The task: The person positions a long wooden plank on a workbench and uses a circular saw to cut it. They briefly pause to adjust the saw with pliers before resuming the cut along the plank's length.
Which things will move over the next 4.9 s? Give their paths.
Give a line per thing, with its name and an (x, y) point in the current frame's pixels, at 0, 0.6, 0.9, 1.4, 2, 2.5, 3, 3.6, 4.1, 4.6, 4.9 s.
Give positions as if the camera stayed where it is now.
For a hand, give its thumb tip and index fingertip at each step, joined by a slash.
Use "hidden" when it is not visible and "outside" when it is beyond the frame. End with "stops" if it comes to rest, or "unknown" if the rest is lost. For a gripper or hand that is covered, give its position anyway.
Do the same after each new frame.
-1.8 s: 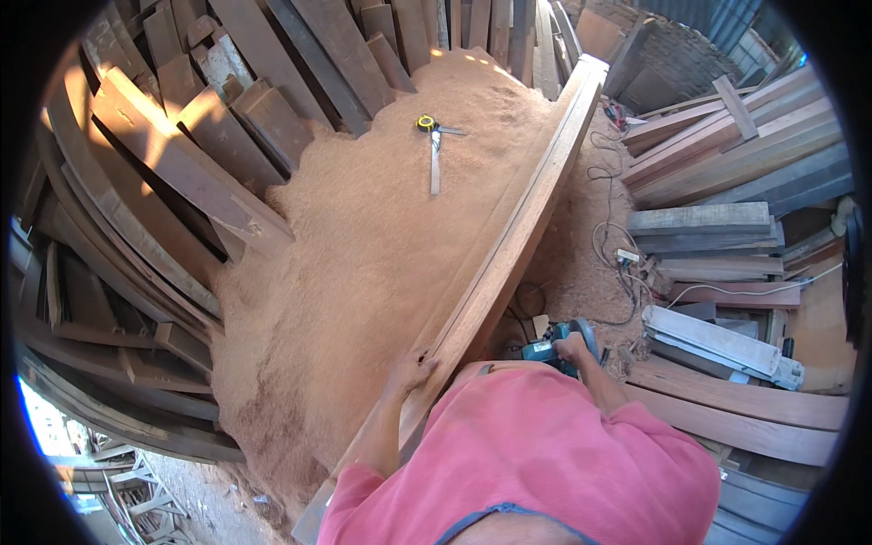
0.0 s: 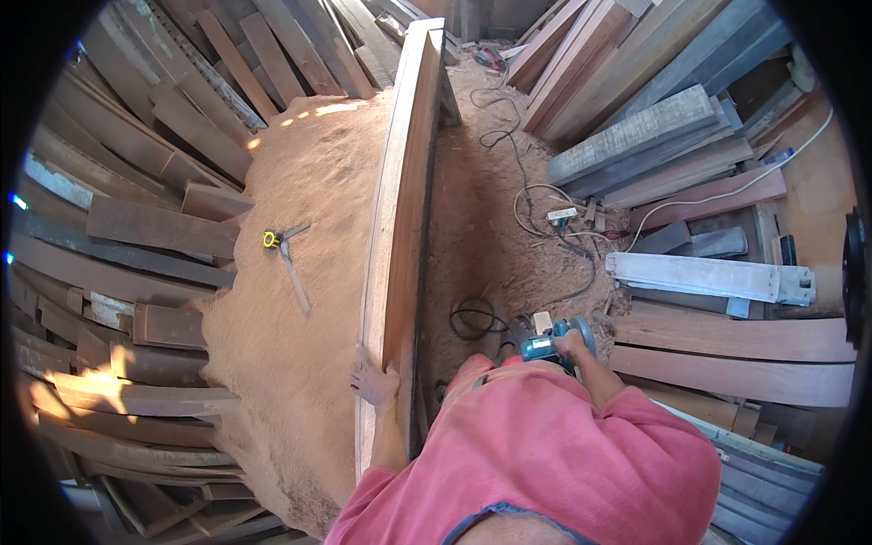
teal circular saw: (559, 342) (554, 292) (520, 245) (497, 240) (540, 214) (537, 227) (476, 275) (453, 300) (494, 249) (530, 189) (531, 155)
red-handled pliers: hidden hidden hidden hidden hidden (616, 231) (616, 231) (609, 253) (610, 244) (645, 154) (606, 119)
long wooden plank: (387, 262) (426, 120) stops
left hand: (389, 365)/(355, 347) (455, 309)/(442, 288) (496, 247)/(493, 252) (474, 237)/(484, 241) (521, 213)/(523, 216) (517, 226)/(517, 228) (458, 265)/(448, 263) (437, 274)/(427, 283) (470, 244)/(471, 245) (503, 197)/(506, 194) (508, 167)/(510, 168)
right hand: (555, 343)/(561, 348) (540, 289)/(546, 292) (501, 263)/(508, 255) (478, 260)/(476, 257) (588, 180)/(583, 187) (621, 251)/(620, 257) (607, 246)/(607, 241) (613, 252)/(615, 259) (616, 259)/(616, 261) (652, 189)/(648, 196) (617, 169)/(609, 166)

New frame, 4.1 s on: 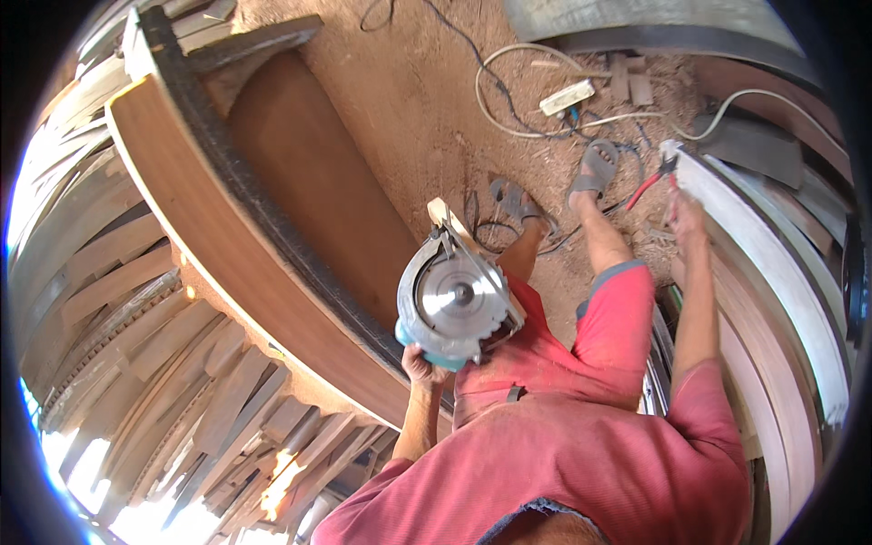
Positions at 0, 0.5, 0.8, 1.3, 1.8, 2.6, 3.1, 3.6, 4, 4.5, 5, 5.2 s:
teal circular saw: (455, 300) (446, 304) (407, 282) (399, 291) (392, 303) (396, 313) (391, 316) (394, 313) (369, 310) (398, 317) (398, 325) (392, 335)
red-handled pliers: (659, 178) (657, 491) outside (382, 533) (367, 541) outside (398, 528) (434, 523) (393, 536) outside outside outside
left hand: (416, 347)/(422, 324) (408, 357)/(410, 347) (383, 334)/(387, 331) (384, 332)/(387, 328) (382, 342)/(384, 337) (387, 352)/(389, 346) (381, 351)/(385, 349) (384, 354)/(387, 349) (353, 346)/(357, 345) (373, 351)/(377, 347) (382, 357)/(388, 359) (378, 364)/(383, 366)
right hand: (673, 188)/(671, 194) (655, 455)/(656, 432) (518, 512)/(511, 498) (470, 492)/(441, 450) (467, 490)/(431, 468) (464, 485)/(437, 470) (491, 465)/(485, 463) (520, 461)/(509, 424) (471, 477)/(482, 452) (419, 535)/(425, 522) (439, 435)/(468, 426) (444, 378)/(467, 376)

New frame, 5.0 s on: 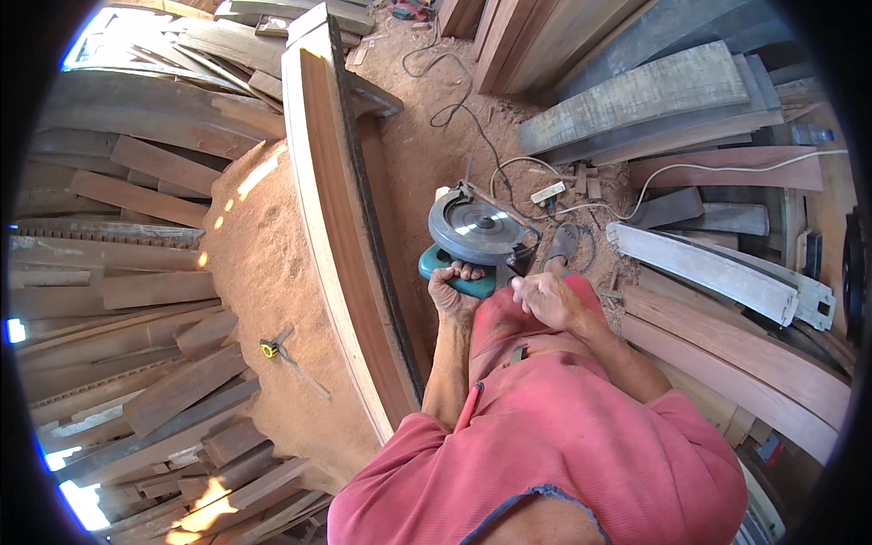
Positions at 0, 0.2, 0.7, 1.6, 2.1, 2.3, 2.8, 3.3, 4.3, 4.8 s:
teal circular saw: (473, 237) (471, 239) (469, 247) (480, 254) (482, 255) (478, 255) (485, 251) (479, 257) (466, 259) (460, 254)
red-handled pliers: (469, 406) (469, 406) (469, 406) (469, 406) (469, 406) (469, 406) (469, 406) (469, 406) (481, 381) (484, 374)
left hand: (448, 271)/(451, 274) (447, 271)/(449, 274) (442, 285)/(445, 286) (444, 301)/(446, 298) (445, 301)/(447, 299) (442, 301)/(444, 300) (446, 299)/(448, 299) (447, 298)/(449, 299) (439, 297)/(441, 295) (432, 288)/(434, 287)
right hand: (510, 286)/(519, 307) (505, 263)/(509, 289) (509, 274)/(520, 285) (544, 240)/(540, 248) (560, 245)/(553, 252) (549, 250)/(544, 254) (555, 251)/(548, 254) (547, 253)/(541, 257) (455, 437)/(441, 431) (525, 376)/(513, 369)

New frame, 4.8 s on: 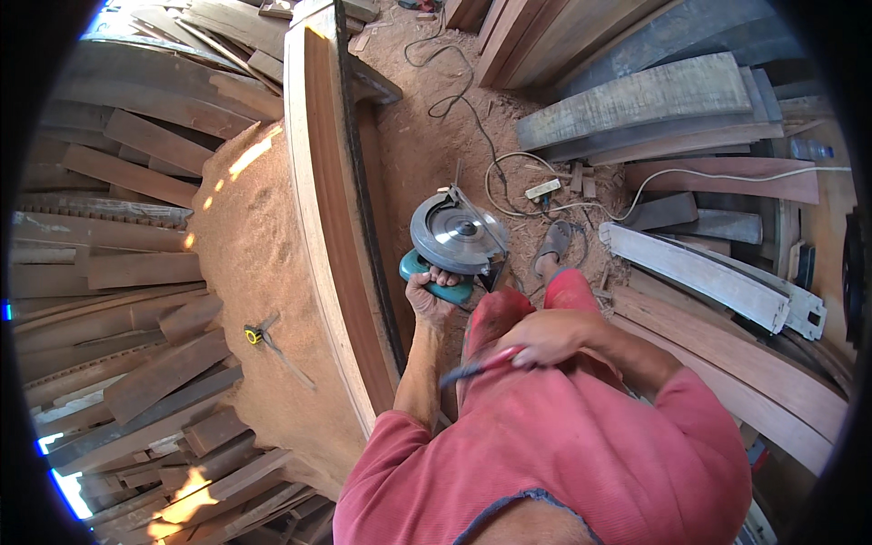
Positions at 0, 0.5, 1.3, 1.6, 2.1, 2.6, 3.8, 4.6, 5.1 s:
red-handled pliers: (484, 365) (509, 311) (529, 291) (541, 295) (532, 297) stops
left hand: (425, 277)/(427, 276) (420, 281)/(422, 277) (426, 280)/(428, 278) (436, 272)/(435, 275) (444, 275)/(442, 278) (440, 266)/(438, 267) stops
right hand: (520, 369)/(507, 362) (533, 324)/(521, 315) (549, 315)/(543, 309) (563, 327)/(559, 321) (555, 324)/(552, 318) (542, 314)/(535, 315) (543, 312)/(537, 320) (538, 316)/(538, 330) (537, 317)/(537, 325)

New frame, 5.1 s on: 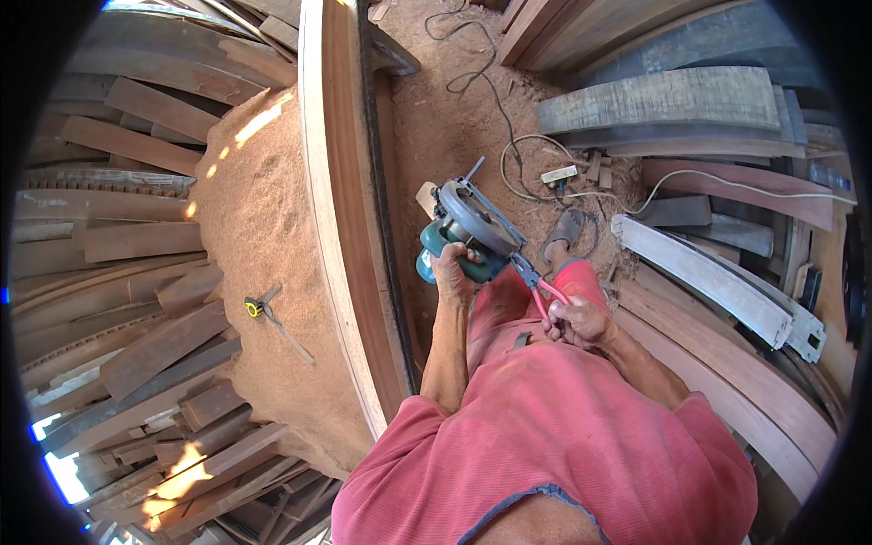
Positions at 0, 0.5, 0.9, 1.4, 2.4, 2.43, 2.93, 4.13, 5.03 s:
teal circular saw: (471, 232) (474, 238) (466, 273) (445, 291) (530, 227) (529, 223) (512, 106) outside outside
red-handled pliers: (538, 286) (553, 261) (521, 230) (352, 214) (269, 254) stops
long wooden plank: (338, 221) (338, 221) (338, 221) (338, 221) (338, 221) (338, 221) (338, 221) (364, 175) (361, 172)
left hand: (460, 247)/(455, 244) (456, 244)/(459, 248) (447, 276)/(449, 280) (427, 290)/(429, 293) (518, 220)/(535, 213) (527, 221)/(534, 209) (488, 121)/(469, 91) (337, 175)/(336, 192) (350, 79)/(322, 103)
right hand: (552, 308)/(552, 316) (563, 283)/(565, 293) (528, 246)/(538, 233) (349, 271)/(359, 266) (506, 214)/(515, 223) (508, 207)/(516, 216) (472, 124)/(481, 116) outside outside

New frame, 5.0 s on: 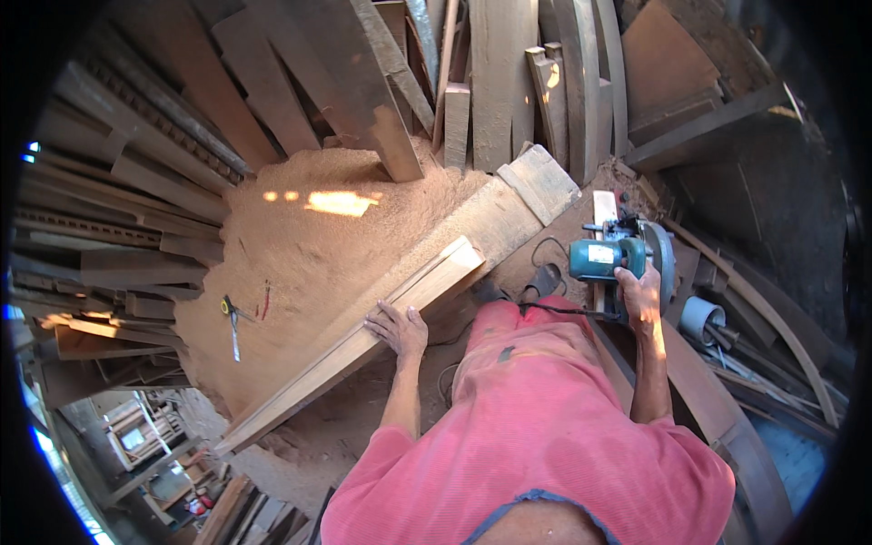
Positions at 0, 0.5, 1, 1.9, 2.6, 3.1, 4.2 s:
teal circular saw: (624, 262) (482, 237) (435, 253) (513, 243) (515, 235) (513, 238) (497, 253)
long wooden plank: (357, 343) (352, 349) (374, 338) stops
left hand: (411, 310)/(378, 303) (430, 318)/(396, 299) (441, 314)/(413, 309) (503, 277)/(504, 266) (496, 276)/(501, 268) (495, 277)/(502, 272) (481, 281)/(489, 281)
right hand: (619, 273)/(619, 262) (508, 256)/(506, 242) (470, 269)/(461, 256) (552, 248)/(535, 244) (550, 245)/(531, 238) (551, 247)/(537, 242) (537, 254)/(522, 251)

